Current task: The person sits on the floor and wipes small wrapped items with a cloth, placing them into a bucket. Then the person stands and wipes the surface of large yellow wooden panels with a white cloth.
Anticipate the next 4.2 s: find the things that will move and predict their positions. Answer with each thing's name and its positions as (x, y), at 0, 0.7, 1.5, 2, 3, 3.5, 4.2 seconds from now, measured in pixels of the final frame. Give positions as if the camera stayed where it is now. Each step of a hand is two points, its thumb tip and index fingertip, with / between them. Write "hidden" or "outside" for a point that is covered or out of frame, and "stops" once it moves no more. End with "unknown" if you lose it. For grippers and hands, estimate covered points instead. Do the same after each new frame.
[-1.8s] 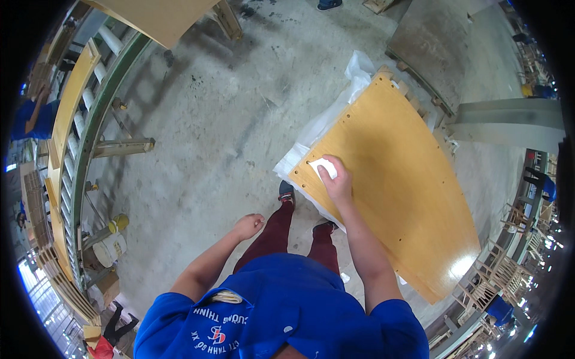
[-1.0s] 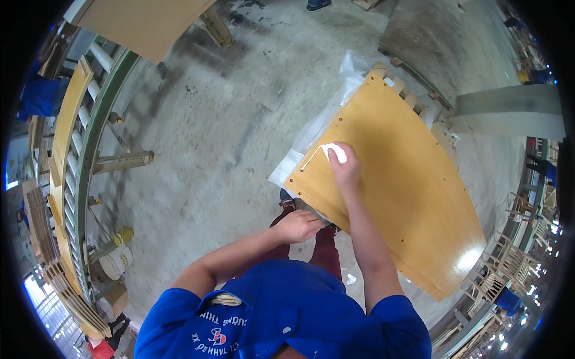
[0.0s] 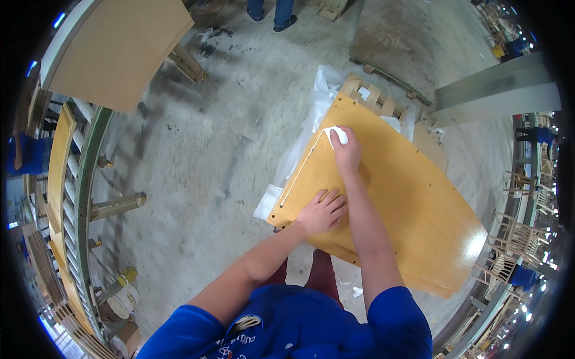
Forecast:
small white glue bag: (337, 136) (354, 107) (365, 112) (388, 129) (429, 170) (452, 196) (464, 208)
left hand: (340, 219)/(346, 206) (340, 219)/(346, 206) (338, 218)/(346, 206) (335, 217)/(343, 204) (331, 215)/(340, 203) (327, 214)/(338, 201) (426, 237)/(436, 230)
right hand: (333, 131)/(339, 127) (348, 101)/(354, 100) (362, 104)/(367, 105) (387, 121)/(391, 123) (432, 163)/(434, 164) (456, 191)/(455, 192) (466, 203)/(465, 204)

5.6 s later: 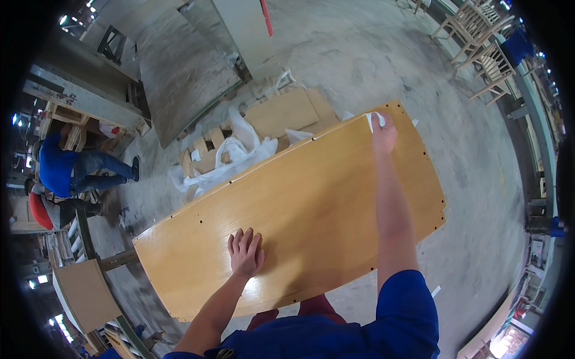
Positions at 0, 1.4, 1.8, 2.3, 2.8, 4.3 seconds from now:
small white glue bag: (376, 120) (405, 113) (419, 140) (429, 162) (440, 194) (252, 275)
left hand: (262, 250)/(258, 235) (260, 252)/(256, 236) (258, 251)/(255, 234) (257, 248)/(253, 232) (258, 246)/(253, 230) (226, 339)/(227, 336)
right hand: (373, 113)/(378, 111) (405, 105)/(409, 108) (420, 133)/(423, 135) (430, 156)/(432, 158) (442, 188)/(442, 189) (251, 272)/(250, 263)

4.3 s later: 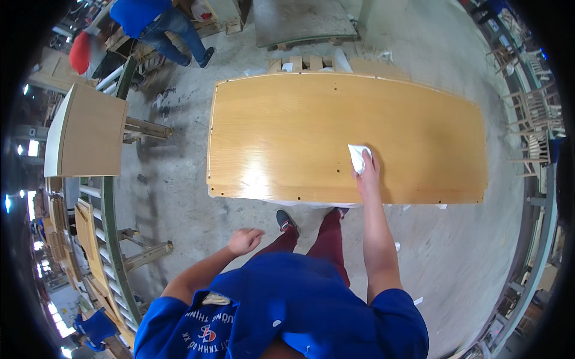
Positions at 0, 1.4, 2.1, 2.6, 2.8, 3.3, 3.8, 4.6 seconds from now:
small white glue bag: (359, 157) (352, 170) (348, 105) (348, 91) (348, 83) (308, 135) (220, 173) (222, 172)
left hand: (262, 235)/(264, 233) (255, 249)/(254, 249) (262, 246)/(261, 249) (262, 243)/(262, 245) (262, 243)/(262, 246) (257, 246)/(258, 247) (234, 268)/(236, 269) (234, 260)/(236, 260)
right hand: (365, 150)/(361, 145) (346, 168)/(350, 162) (342, 101)/(347, 97) (343, 86)/(348, 83) (342, 78)/(348, 75) (312, 124)/(303, 129) (213, 175)/(216, 166) (216, 176)/(219, 166)

